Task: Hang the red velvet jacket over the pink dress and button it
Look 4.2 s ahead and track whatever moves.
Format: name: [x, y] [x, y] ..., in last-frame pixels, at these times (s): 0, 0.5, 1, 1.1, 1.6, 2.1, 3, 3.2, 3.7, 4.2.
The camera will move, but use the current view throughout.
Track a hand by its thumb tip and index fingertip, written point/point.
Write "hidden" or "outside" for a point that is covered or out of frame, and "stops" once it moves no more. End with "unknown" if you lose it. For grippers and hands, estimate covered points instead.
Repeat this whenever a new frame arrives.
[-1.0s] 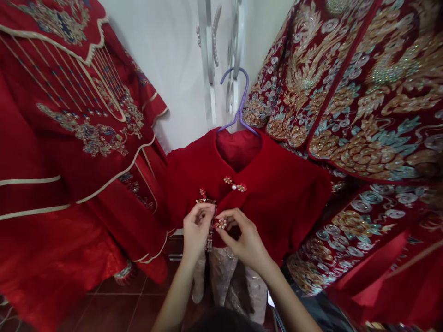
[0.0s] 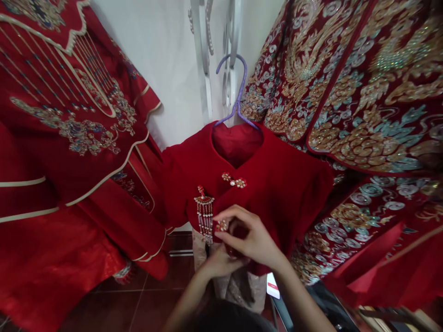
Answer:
red velvet jacket: [241, 196] [239, 190] stops
left hand: [243, 256]/[241, 246] [203, 210]/[203, 202] [209, 203]/[207, 198] [210, 203]/[208, 199] [217, 205]/[211, 194] [212, 204]/[211, 194] [227, 233]/[221, 219] [224, 228]/[222, 219] [223, 230]/[220, 223] [224, 231]/[220, 223]
right hand: [220, 234]/[216, 220] [228, 196]/[225, 189] [216, 205]/[219, 203] [216, 205]/[220, 202] [219, 201]/[223, 198] [218, 200]/[221, 197] [229, 223]/[229, 217] [228, 222]/[230, 215] [230, 224]/[230, 221] [229, 225]/[229, 222]

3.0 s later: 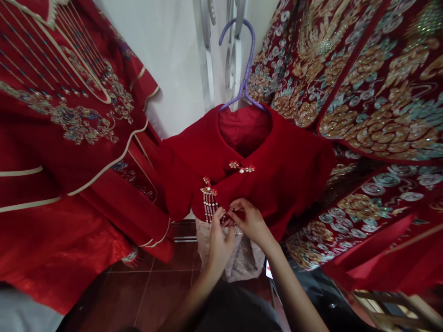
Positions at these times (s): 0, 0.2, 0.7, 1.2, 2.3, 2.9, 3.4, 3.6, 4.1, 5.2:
left hand: [229, 223]/[222, 209] [226, 218]/[223, 210] [225, 220]/[222, 213] [226, 221]/[222, 213] [224, 218]/[226, 214] [210, 214]/[211, 211] [226, 219]/[225, 214] [227, 221]/[225, 217] [222, 212]/[217, 205] [231, 185]/[228, 171]
right hand: [231, 213]/[231, 207] [230, 212]/[231, 205] [231, 214]/[232, 212] [231, 215]/[231, 213] [230, 212]/[230, 209] [252, 206]/[251, 204] [233, 217]/[232, 210] [232, 217]/[232, 212] [235, 221]/[236, 218] [250, 237]/[249, 235]

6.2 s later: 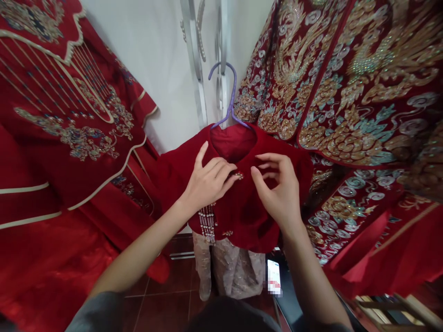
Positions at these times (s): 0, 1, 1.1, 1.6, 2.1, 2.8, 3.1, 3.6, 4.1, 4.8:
red velvet jacket: [237, 189] [230, 191] [231, 161] [233, 157] [237, 155] [234, 152] [233, 154] [164, 202] [159, 205] [167, 199]
pink floral dress: [232, 267] [232, 267] [232, 267] [232, 267] [232, 267] [232, 267] [232, 267] [225, 240] [233, 236] [233, 232]
left hand: [238, 178]/[237, 171] [205, 169]/[212, 152] [191, 168]/[199, 144] [198, 174]/[190, 149] [189, 179]/[188, 154] [176, 166]/[175, 153] [165, 158]/[161, 143] [166, 146]/[165, 137] [146, 143]/[143, 143] [179, 156]/[176, 162]
right hand: [257, 169]/[259, 158] [248, 169]/[270, 134] [264, 173]/[273, 138] [298, 167]/[285, 144] [316, 142]/[299, 134] [316, 118]/[316, 111] [286, 140]/[280, 135] [291, 152]/[288, 152] [294, 151]/[292, 151] [292, 149]/[288, 147]

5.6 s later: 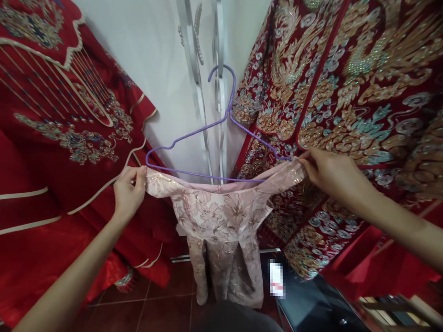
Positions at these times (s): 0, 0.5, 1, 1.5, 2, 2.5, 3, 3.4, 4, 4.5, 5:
red velvet jacket: [154, 219] [158, 232] [176, 218] [180, 210] [177, 212] [174, 213] [172, 209] [156, 208] [145, 227] [154, 212] [152, 207]
pink floral dress: [224, 232] [230, 253] [248, 243] [248, 239] [241, 238] [236, 238] [231, 235] [224, 238] [222, 239] [220, 237] [227, 235]
left hand: [144, 169]/[147, 177] [154, 185]/[158, 185] [199, 146]/[192, 158] [196, 149]/[190, 159] [193, 150]/[189, 160] [192, 151]/[187, 162] [192, 150]/[186, 161] [159, 153]/[162, 156] [151, 167]/[153, 170] [173, 143]/[174, 147] [161, 117]/[165, 119]
right hand: [302, 164]/[302, 164] [342, 201]/[340, 198] [360, 177]/[362, 168] [365, 172]/[365, 170] [348, 165]/[349, 163] [336, 154]/[341, 160] [285, 139]/[282, 138] [276, 147]/[278, 150] [273, 146]/[275, 152] [279, 143]/[277, 148] [275, 143]/[273, 150]

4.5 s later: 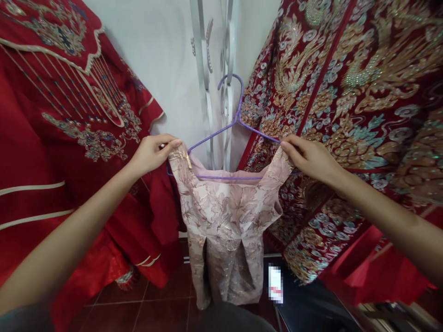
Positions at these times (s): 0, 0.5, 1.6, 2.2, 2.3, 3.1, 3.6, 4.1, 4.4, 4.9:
red velvet jacket: [161, 207] [159, 203] [198, 150] [222, 159] [224, 159] [225, 157] [232, 153] [238, 158] [238, 166] [234, 162]
left hand: [182, 143]/[182, 147] [172, 119]/[175, 120] [198, 108]/[197, 107] [191, 120]/[185, 122] [193, 121]/[187, 125] [188, 122]/[183, 122] [185, 122]/[178, 125] [176, 132]/[172, 135] [170, 147]/[168, 146] [176, 164]/[170, 157]
right hand: [281, 146]/[280, 151] [277, 146]/[276, 152] [216, 158]/[215, 163] [265, 158]/[259, 150] [269, 160]/[263, 152] [262, 154]/[265, 155] [303, 121]/[302, 109] [320, 141]/[322, 127] [308, 169]/[299, 157] [291, 167]/[296, 152]

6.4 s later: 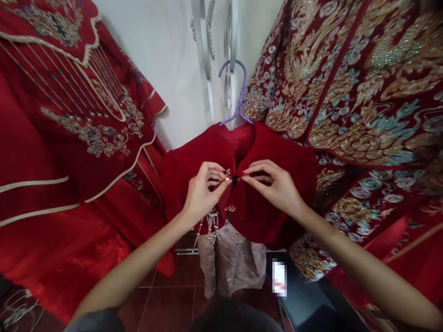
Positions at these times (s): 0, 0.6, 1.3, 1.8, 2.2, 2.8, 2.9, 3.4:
left hand: [230, 181]/[224, 170] [231, 176]/[230, 167] [223, 176]/[224, 167] [228, 175]/[229, 167] [234, 175]/[228, 168] [237, 177]/[236, 174] stops
right hand: [247, 180]/[245, 174] [241, 173]/[245, 162] [245, 169]/[259, 170] [249, 171]/[256, 171] [242, 169]/[246, 167] [241, 170]/[245, 167] [241, 171]/[246, 168] [241, 176]/[245, 168]

